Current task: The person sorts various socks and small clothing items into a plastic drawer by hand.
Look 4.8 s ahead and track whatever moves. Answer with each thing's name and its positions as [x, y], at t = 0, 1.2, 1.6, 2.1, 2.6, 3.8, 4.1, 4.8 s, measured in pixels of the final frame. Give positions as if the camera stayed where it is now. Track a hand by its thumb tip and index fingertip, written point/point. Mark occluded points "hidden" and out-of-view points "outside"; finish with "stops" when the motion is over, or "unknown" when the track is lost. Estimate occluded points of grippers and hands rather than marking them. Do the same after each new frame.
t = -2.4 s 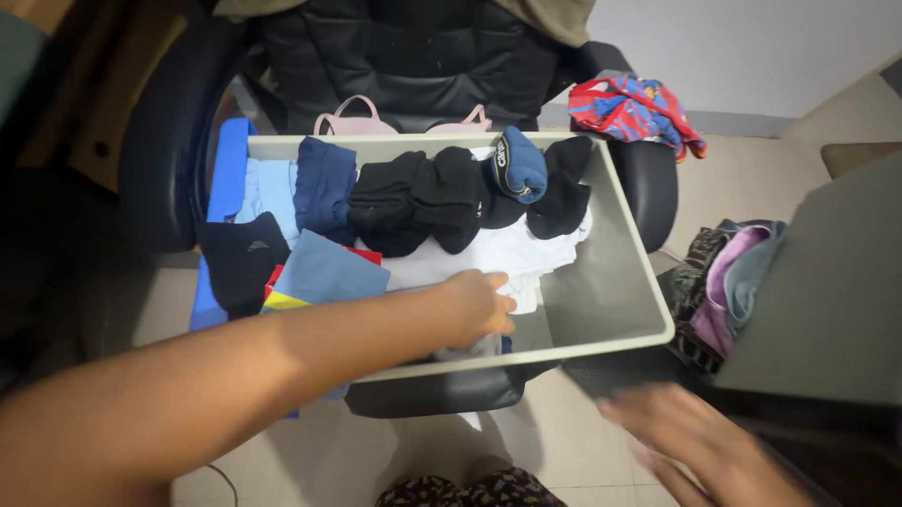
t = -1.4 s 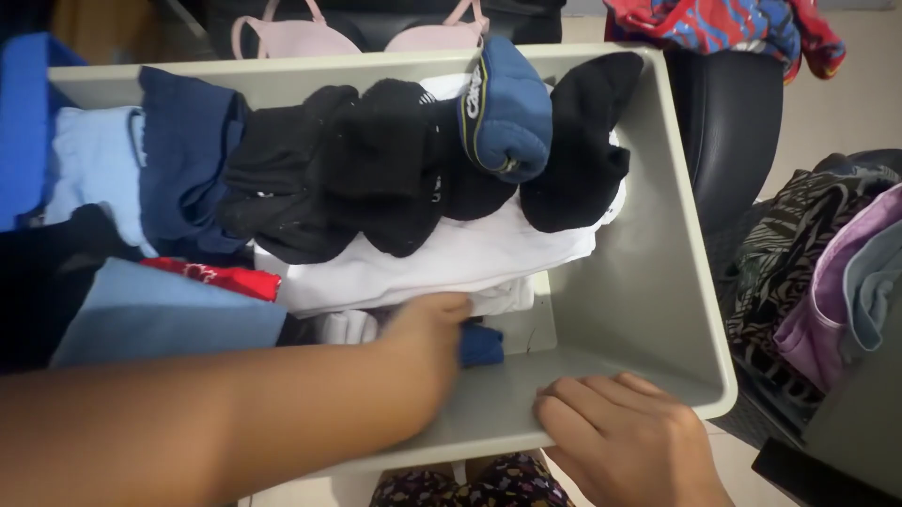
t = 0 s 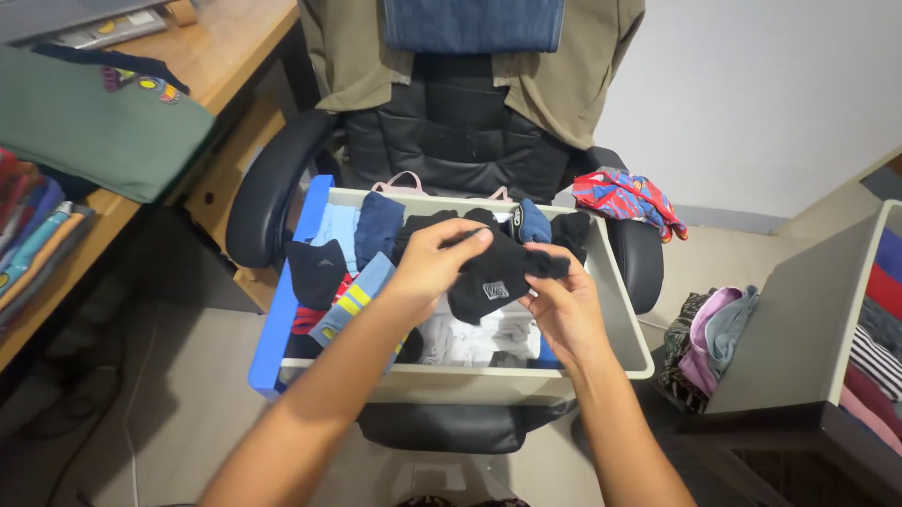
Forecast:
black sock with white logo: [489, 282] [502, 290] [483, 280] [493, 282] [540, 299] [433, 225] [432, 242] [461, 238]
balled black sock: hidden [385, 312] [400, 330] [366, 337] [416, 421] [424, 261] [433, 269] [499, 258]
left hand: [486, 237]/[490, 235] [439, 268]/[419, 234] [443, 313]/[437, 305] [416, 327]/[413, 291] [436, 424]/[468, 434] [420, 244]/[410, 214] [405, 231]/[418, 225] [464, 245]/[464, 220]
right hand: [530, 273]/[530, 248] [514, 260]/[512, 234] [535, 232]/[527, 224] [576, 209]/[537, 220] [627, 171]/[614, 175] [454, 236]/[452, 233] [463, 234]/[451, 231] [524, 215]/[518, 216]

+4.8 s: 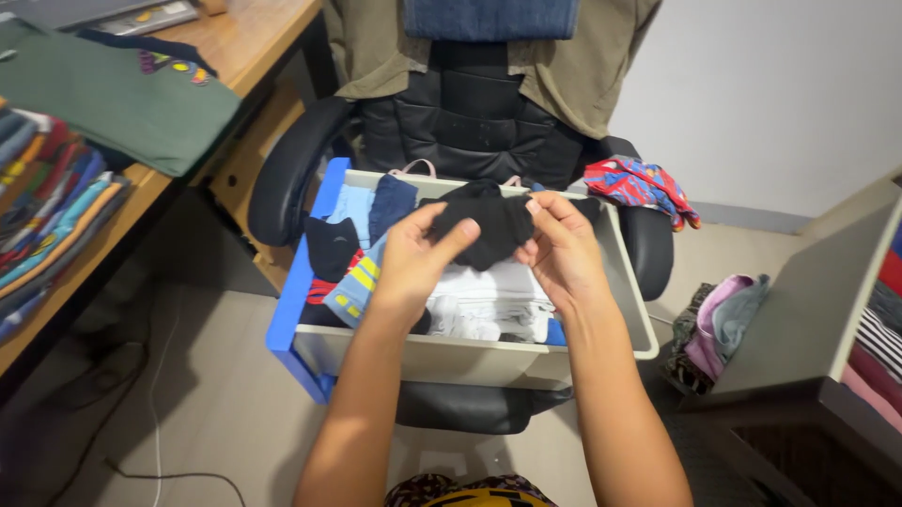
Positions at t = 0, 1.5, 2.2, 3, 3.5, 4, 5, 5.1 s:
black sock with white logo: [472, 225] [444, 214] stops
balled black sock: [505, 232] [646, 160] stops
bright blue underwear: [555, 332] [555, 332] [555, 332] [556, 308] [583, 259] [560, 228] [528, 254] [545, 255]
left hand: [474, 225]/[474, 204] [463, 267]/[468, 286] [496, 354]/[498, 358] [543, 359]/[556, 325] [548, 291]/[563, 275] [550, 271]/[541, 238] [546, 273]/[505, 203] [538, 269]/[533, 236]
right hand: [531, 199]/[526, 200] [666, 184]/[655, 168] [550, 350]/[567, 346] [549, 362]/[565, 347] [548, 364]/[571, 356] [566, 280]/[570, 264] [568, 253]/[556, 233] [555, 262]/[552, 234]

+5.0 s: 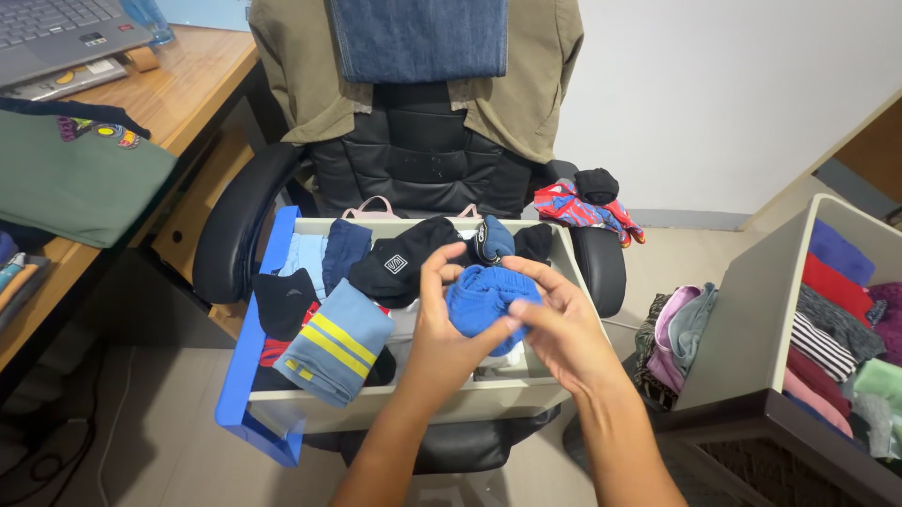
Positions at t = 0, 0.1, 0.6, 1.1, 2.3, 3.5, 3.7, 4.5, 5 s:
bright blue underwear: [492, 304] [508, 306] [513, 306] [587, 214] [596, 211] stops
left hand: [511, 316]/[465, 247] [503, 315]/[495, 282] [443, 265]/[444, 248] [537, 189]/[537, 185] [557, 210]/[561, 197] [444, 368]/[489, 337] [434, 377]/[452, 358] [425, 377]/[431, 359] [392, 400]/[375, 387]
right hand: [531, 293]/[518, 273] [519, 304]/[514, 274] [580, 252]/[591, 233] [658, 182]/[662, 175] [625, 203]/[641, 190] [533, 298]/[510, 277] [534, 303]/[510, 282] [530, 306]/[510, 291] [527, 310]/[508, 290]

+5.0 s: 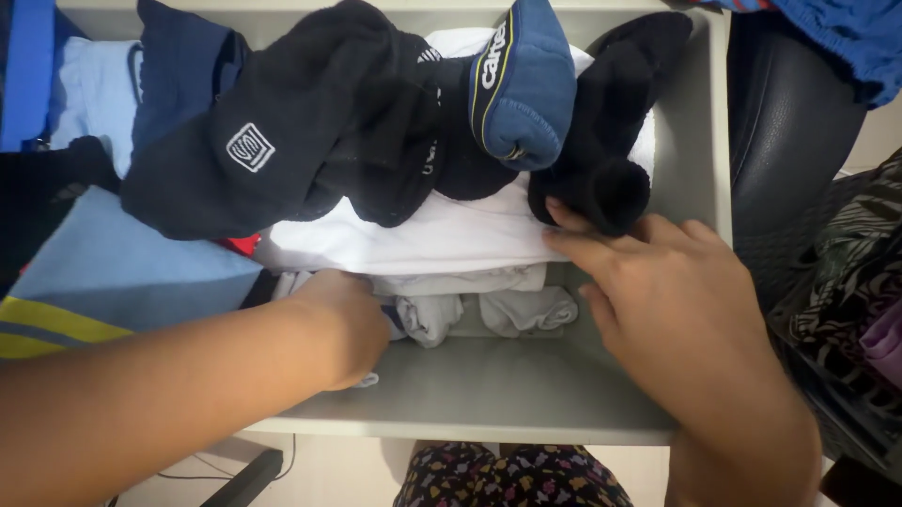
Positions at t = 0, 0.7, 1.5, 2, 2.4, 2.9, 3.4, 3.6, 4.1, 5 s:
purple and white sock: hidden hidden [548, 371] outside outside [102, 184] hidden hidden outside outside
left hand: [361, 377]/[342, 352] [419, 329]/[426, 320] [527, 370]/[560, 336] [235, 332]/[281, 244] [73, 56]/outside [219, 151]/[205, 111] [19, 88]/[80, 107] [127, 203]/[151, 150] [32, 270]/[147, 202] [24, 292]/[153, 267]
right hand: [589, 290]/[556, 241] [572, 297]/[550, 251] [597, 209]/[569, 213] [660, 265]/[542, 269] [612, 219]/[551, 237] [578, 226]/[544, 244] [344, 458]/[344, 349] [194, 480]/[109, 423] [446, 272]/[420, 266] [403, 293]/[361, 258]

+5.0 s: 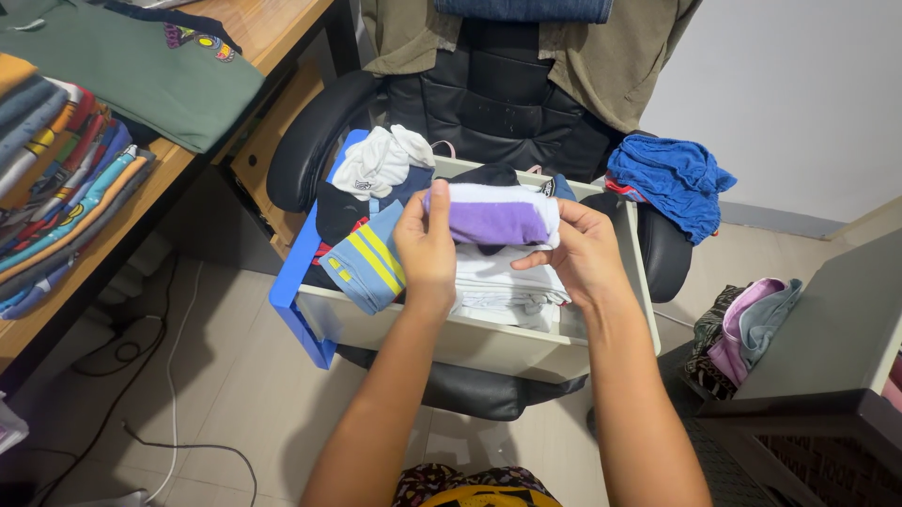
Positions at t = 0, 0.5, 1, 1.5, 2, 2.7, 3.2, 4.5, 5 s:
purple and white sock: [493, 215] [523, 226] [613, 189] [684, 149] [692, 149] [707, 156] stops
white ankle sock with logo: [364, 170] [364, 170] [364, 170] [364, 170] [364, 170] [500, 98] [522, 170] [579, 185] [543, 217]
white ankle sock: [386, 152] [386, 152] [386, 152] [386, 152] [386, 152] [386, 152] [386, 152] [372, 123] [429, 154]
left hand: [436, 187]/[457, 196] [526, 222]/[513, 204] [533, 190]/[536, 188] [524, 226]/[530, 230] [392, 106]/[391, 98] [471, 64]/[474, 68] [446, 179]/[465, 177] [357, 96]/[356, 85] [399, 99]/[426, 77]
right hand: [543, 215]/[525, 206] [590, 207]/[565, 211] [650, 177]/[665, 164] [716, 157]/[732, 157] [710, 136]/[736, 122] [578, 142]/[555, 137] [574, 159]/[568, 159] [610, 149]/[602, 146] [567, 166]/[561, 157]

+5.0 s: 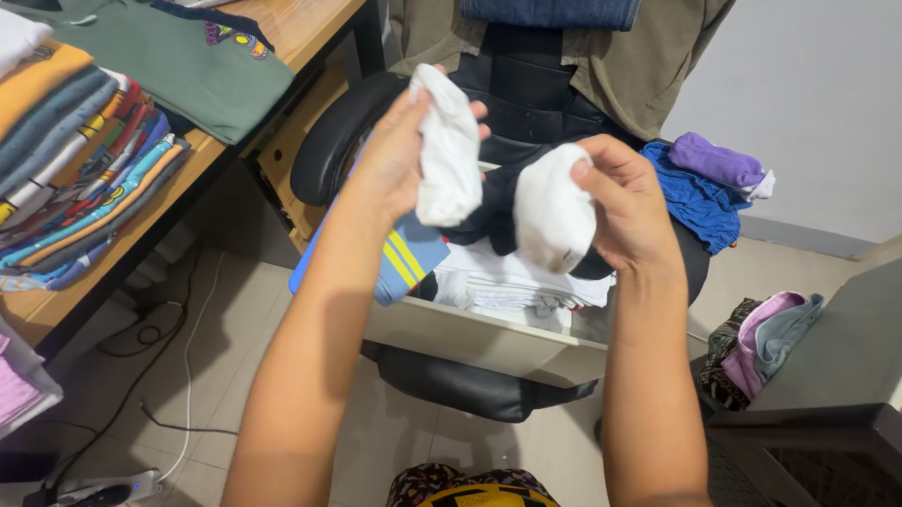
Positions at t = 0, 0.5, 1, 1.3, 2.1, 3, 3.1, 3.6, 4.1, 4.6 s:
white ankle sock with logo: [554, 207] [470, 235] [60, 186] outside hidden hidden hidden hidden hidden hidden
white ankle sock: [445, 148] [457, 165] [118, 131] outside hidden hidden hidden hidden hidden hidden
balled white Adidas sock: [422, 144] [422, 144] [422, 144] [422, 144] [426, 140] [524, 204] [527, 204] [565, 213] [615, 203] [618, 199]
light blue sock with yellow stripes: [409, 256] [409, 256] [409, 256] [409, 256] [409, 256] [409, 256] [409, 256] [409, 256] [409, 256] [430, 253]
left hand: [417, 96]/[443, 76] [490, 185]/[486, 135] [142, 209]/[74, 148] outside [415, 159]/[424, 115] [518, 208]/[514, 141] [519, 206]/[512, 142] [563, 199]/[553, 186] [437, 236]/[421, 209] [420, 275]/[402, 249]
right hand: [578, 164]/[572, 155] [505, 161]/[502, 142] [449, 138]/[441, 131] [464, 123]/[453, 121] [601, 145]/[594, 144] [544, 188]/[521, 169] [550, 187]/[527, 174] [563, 216]/[559, 202] [630, 205]/[649, 198] [640, 183]/[652, 190]

